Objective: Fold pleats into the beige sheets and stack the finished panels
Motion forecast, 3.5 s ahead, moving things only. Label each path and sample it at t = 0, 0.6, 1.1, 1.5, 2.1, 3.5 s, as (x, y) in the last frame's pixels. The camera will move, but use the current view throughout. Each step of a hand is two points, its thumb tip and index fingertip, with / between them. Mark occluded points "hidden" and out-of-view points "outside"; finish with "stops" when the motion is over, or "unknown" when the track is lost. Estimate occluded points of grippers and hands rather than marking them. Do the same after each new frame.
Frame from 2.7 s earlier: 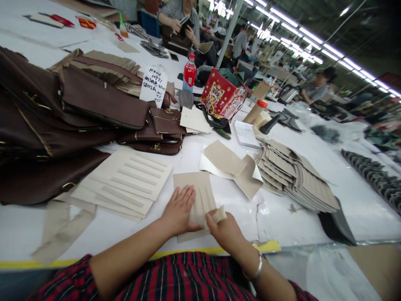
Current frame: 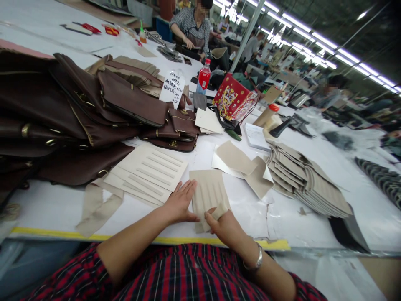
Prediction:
cream flat creasing tool: (218, 212) (241, 222) (208, 168) (227, 176) (210, 173) (226, 172)
left hand: (197, 214)/(196, 182) (201, 197)/(203, 182) (217, 231)/(226, 218) (218, 225)/(226, 217) (216, 226)/(224, 215) (205, 202)/(213, 198)
right hand: (207, 209)/(207, 216) (228, 219)/(223, 221) (206, 174)/(204, 176) (221, 181)/(222, 177) (217, 177)/(218, 179) (221, 176)/(221, 178)

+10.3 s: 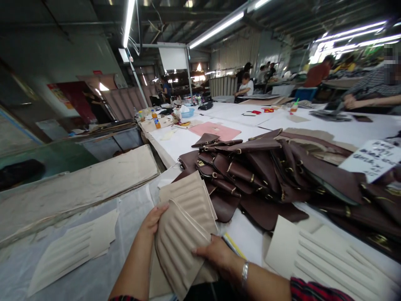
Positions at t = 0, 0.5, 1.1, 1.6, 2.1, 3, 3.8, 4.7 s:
bunch of beige ribbed sheets: (187, 230) (283, 276) hidden outside outside outside stops

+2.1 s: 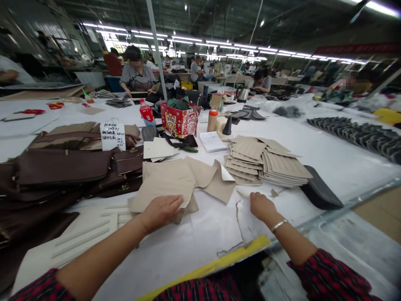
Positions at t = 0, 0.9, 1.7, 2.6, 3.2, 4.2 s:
cream flat creasing tool: (247, 195) hidden (236, 230) (229, 217) (225, 197) (233, 213)
beige ribbed sheet: (166, 187) (187, 227) stops
left hand: (181, 211)/(186, 203) (213, 245)/(212, 220) (213, 239)/(213, 219) (213, 251)/(213, 223) stops

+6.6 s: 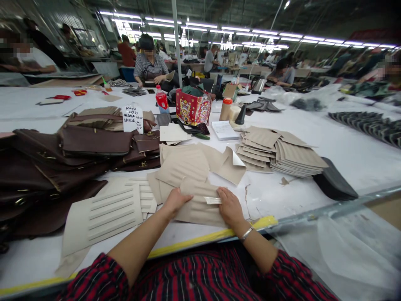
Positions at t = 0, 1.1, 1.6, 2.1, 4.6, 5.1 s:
cream flat creasing tool: (213, 201) (227, 196) (232, 221) (227, 209) hidden (211, 210)
left hand: (194, 197)/(192, 194) (210, 218)/(208, 194) (212, 222)/(209, 195) (211, 224)/(209, 196) (195, 232)/(193, 199) (196, 235)/(193, 200)
right hand: (223, 204)/(217, 191) (217, 197)/(218, 203) (219, 211)/(219, 213) (217, 205)/(217, 207) unknown

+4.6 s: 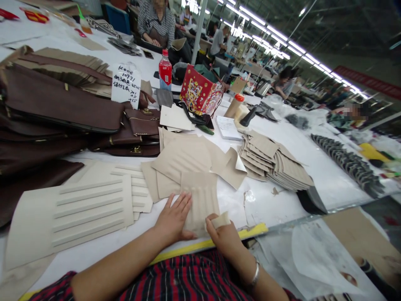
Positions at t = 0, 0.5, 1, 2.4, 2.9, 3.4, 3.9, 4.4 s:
cream flat creasing tool: hidden (216, 217) (209, 202) (207, 218) (202, 207) (221, 216) (242, 225) (265, 236)
beige ribbed sheet: (199, 201) (200, 204) (198, 209) (201, 214) (202, 211) (205, 213) (206, 213) (211, 216)
left hand: (196, 239)/(194, 201) (196, 241)/(194, 202) (197, 243)/(192, 200) (186, 229)/(193, 194) (184, 223)/(190, 189) (186, 207)/(193, 195) (194, 217)/(196, 200) (208, 250)/(213, 215)

